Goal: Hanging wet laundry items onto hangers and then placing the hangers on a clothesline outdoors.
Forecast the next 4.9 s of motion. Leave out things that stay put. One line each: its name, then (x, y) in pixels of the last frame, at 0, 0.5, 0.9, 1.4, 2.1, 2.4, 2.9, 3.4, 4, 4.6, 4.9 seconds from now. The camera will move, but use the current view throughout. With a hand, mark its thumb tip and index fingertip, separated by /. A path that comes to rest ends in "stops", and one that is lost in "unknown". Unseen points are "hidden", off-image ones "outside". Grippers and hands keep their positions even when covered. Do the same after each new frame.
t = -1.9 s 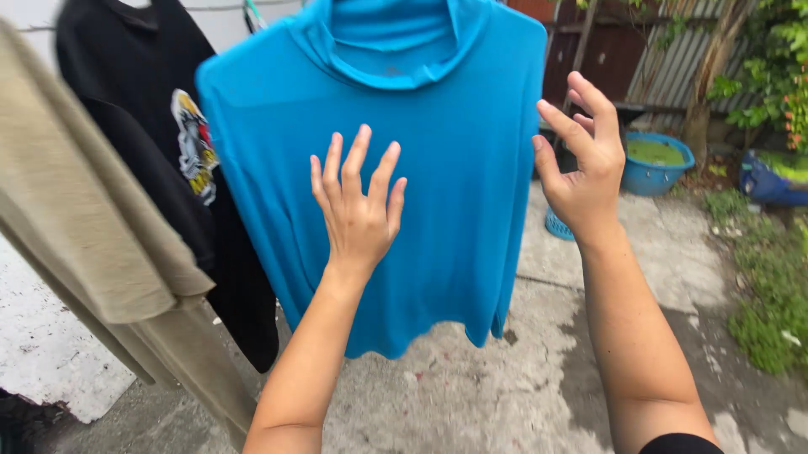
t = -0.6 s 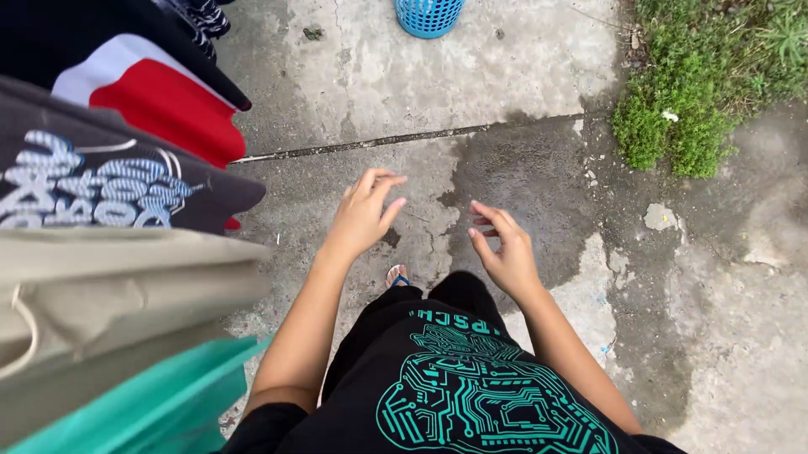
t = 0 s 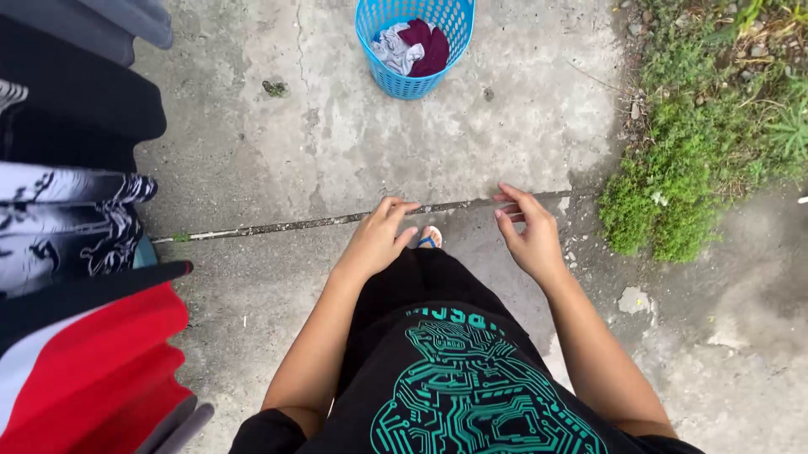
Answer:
maroon shirt: (429, 47) (429, 47) (424, 100) (399, 89) (394, 134) (388, 156) (391, 138) (430, 142) (414, 170) stops
left hand: (415, 231)/(416, 204) (411, 142)/(407, 131) (417, 137)/(414, 130) (413, 133)/(405, 115) (369, 140)/(368, 122) (360, 104)/(376, 110) (355, 139)/(342, 95) (369, 116)/(382, 117) (412, 159)/(413, 141) (413, 160)/(416, 148) (403, 161)/(406, 147)
right hand: (499, 212)/(502, 181) (427, 129)/(423, 119) (430, 138)/(428, 136) (419, 99)/(428, 98) (437, 99)/(439, 92) (401, 117)/(415, 100) (458, 88)/(444, 82) (480, 89)/(465, 88) (441, 136)/(441, 119) (423, 169)/(418, 135) (418, 166)/(409, 132)

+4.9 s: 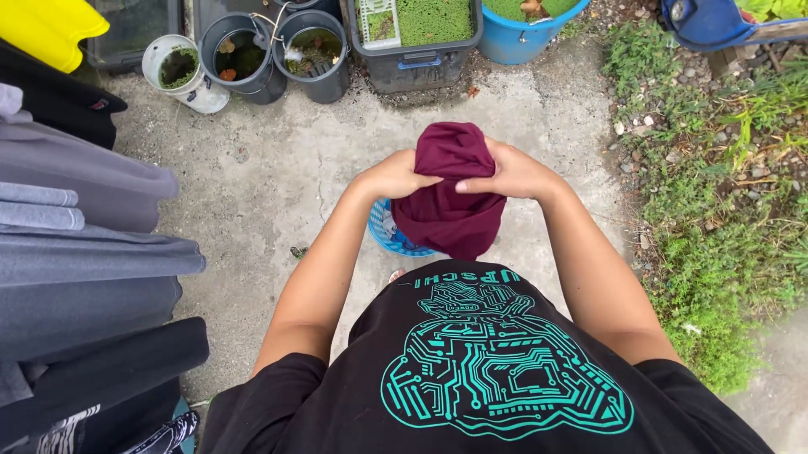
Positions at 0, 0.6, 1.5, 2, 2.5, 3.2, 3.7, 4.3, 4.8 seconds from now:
maroon shirt: (452, 189) (454, 171) (468, 180) (468, 179) (455, 176) (458, 177) (442, 131) (448, 145) (439, 142)
left hand: (439, 185)/(443, 172) (449, 166)/(462, 155) (455, 180)/(473, 163) (452, 181)/(472, 163) (444, 193)/(462, 172) (444, 198)/(466, 172) (447, 146)/(460, 122) (443, 173)/(452, 139) (387, 112)/(419, 113)
right hand: (462, 187)/(454, 149) (476, 190)/(476, 161) (484, 199)/(479, 162) (480, 193)/(483, 149) (484, 183)/(486, 152) (479, 191)/(476, 147) (471, 144)/(482, 137) (496, 124)/(481, 122) (507, 119)/(516, 117)

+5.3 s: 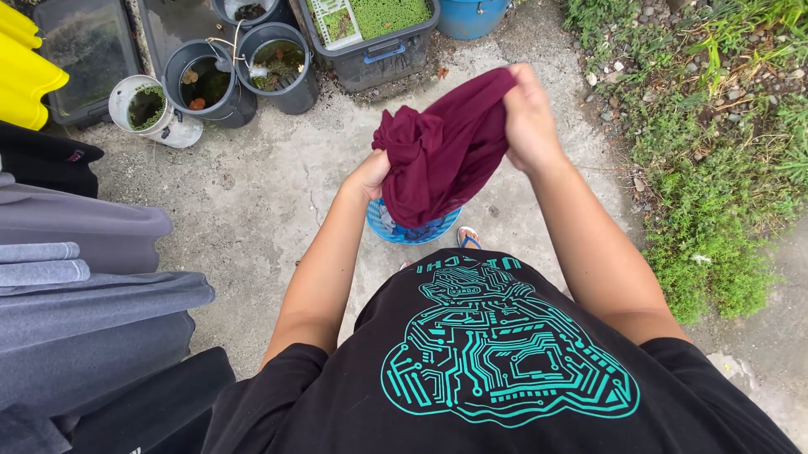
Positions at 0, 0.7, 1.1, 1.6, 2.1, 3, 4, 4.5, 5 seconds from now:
maroon shirt: (442, 149) (421, 121) (437, 119) (454, 149) (452, 142) (424, 137) (443, 107) (434, 103) outside
left hand: (407, 144)/(421, 142) (416, 130)/(434, 112) (400, 120)/(405, 99) (394, 165)/(406, 144) (397, 169)/(389, 116) (369, 115)/(379, 90) (332, 74)/(329, 57) (318, 61)/(332, 33) outside
right hand: (502, 78)/(496, 79) (474, 164)/(491, 127) (506, 93)/(500, 81) (533, 106)/(507, 106) (545, 103)/(531, 95) (498, 98)/(522, 66) (530, 61)/(550, 28) outside outside

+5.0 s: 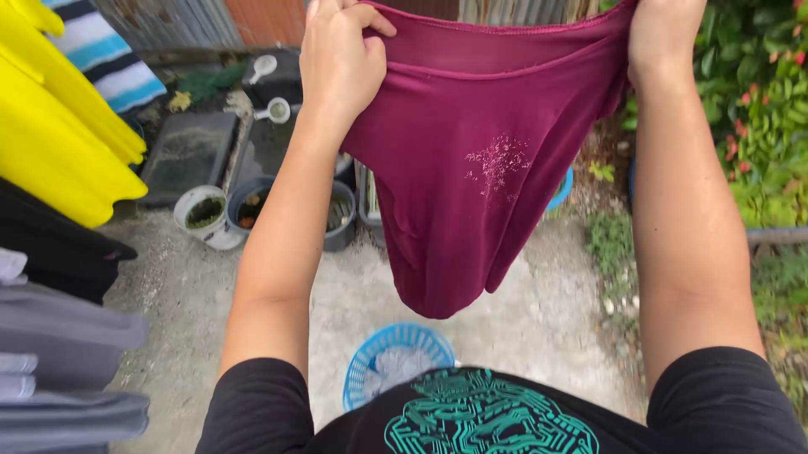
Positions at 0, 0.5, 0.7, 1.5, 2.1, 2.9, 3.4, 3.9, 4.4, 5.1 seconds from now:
maroon shirt: (473, 158) (470, 47) (455, 25) (481, 72) (465, 126) (314, 387) outside outside outside outside
black plastic hanger: hidden hidden outside outside outside (276, 284) outside outside outside outside
left hand: (368, 43)/(384, 36) outside outside outside (343, 41)/outside (173, 384)/(153, 380) outside outside outside outside
right hand: outside outside outside outside outside (377, 264)/(383, 268) (243, 360)/(193, 369) outside outside outside

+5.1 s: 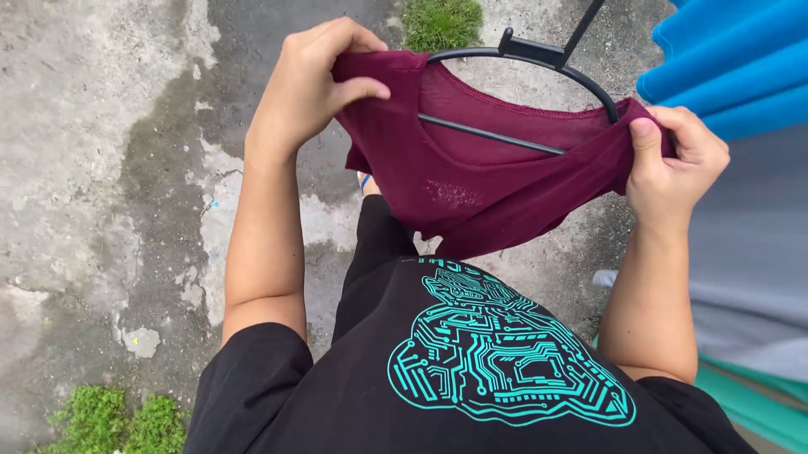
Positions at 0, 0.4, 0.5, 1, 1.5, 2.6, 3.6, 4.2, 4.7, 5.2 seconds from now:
maroon shirt: (480, 170) (423, 151) (420, 144) (475, 21) outside outside outside outside outside outside
black plastic hanger: (524, 78) (486, 79) (486, 72) outside outside outside outside outside outside hidden
left hand: (387, 92)/(377, 44) (354, 49)/(358, 1) (355, 23)/outside outside outside outside outside outside outside outside
right hand: (634, 125)/(638, 126) (593, 144)/(609, 149) (595, 143)/(610, 152) (631, 4)/outside (666, 5)/(675, 1) outside outside outside outside (684, 17)/outside

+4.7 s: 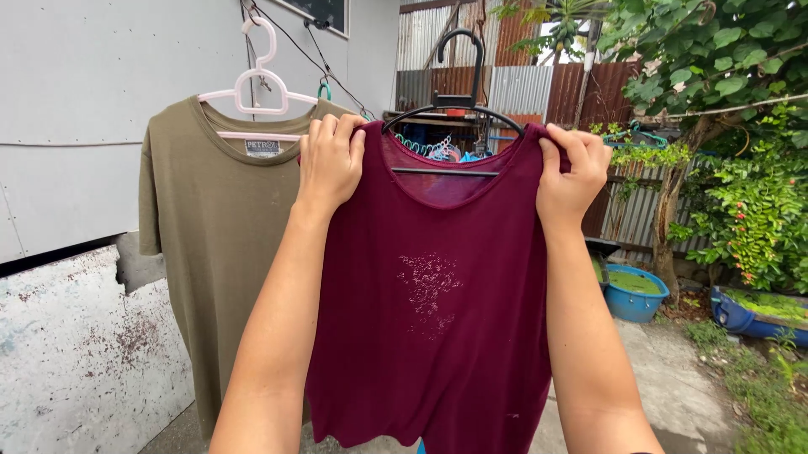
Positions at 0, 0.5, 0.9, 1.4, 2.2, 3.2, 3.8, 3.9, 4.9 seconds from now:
maroon shirt: (432, 290) (401, 267) (401, 267) (401, 267) hidden hidden hidden hidden hidden
light grey garment: hidden hidden hidden hidden hidden (649, 449) outside outside outside
left hand: (362, 134)/(363, 126) (382, 282)/(390, 256) outside outside outside outside outside outside (682, 449)/(685, 447)
right hand: (544, 140)/(553, 126) (530, 279)/(552, 245) outside outside outside outside outside outside outside

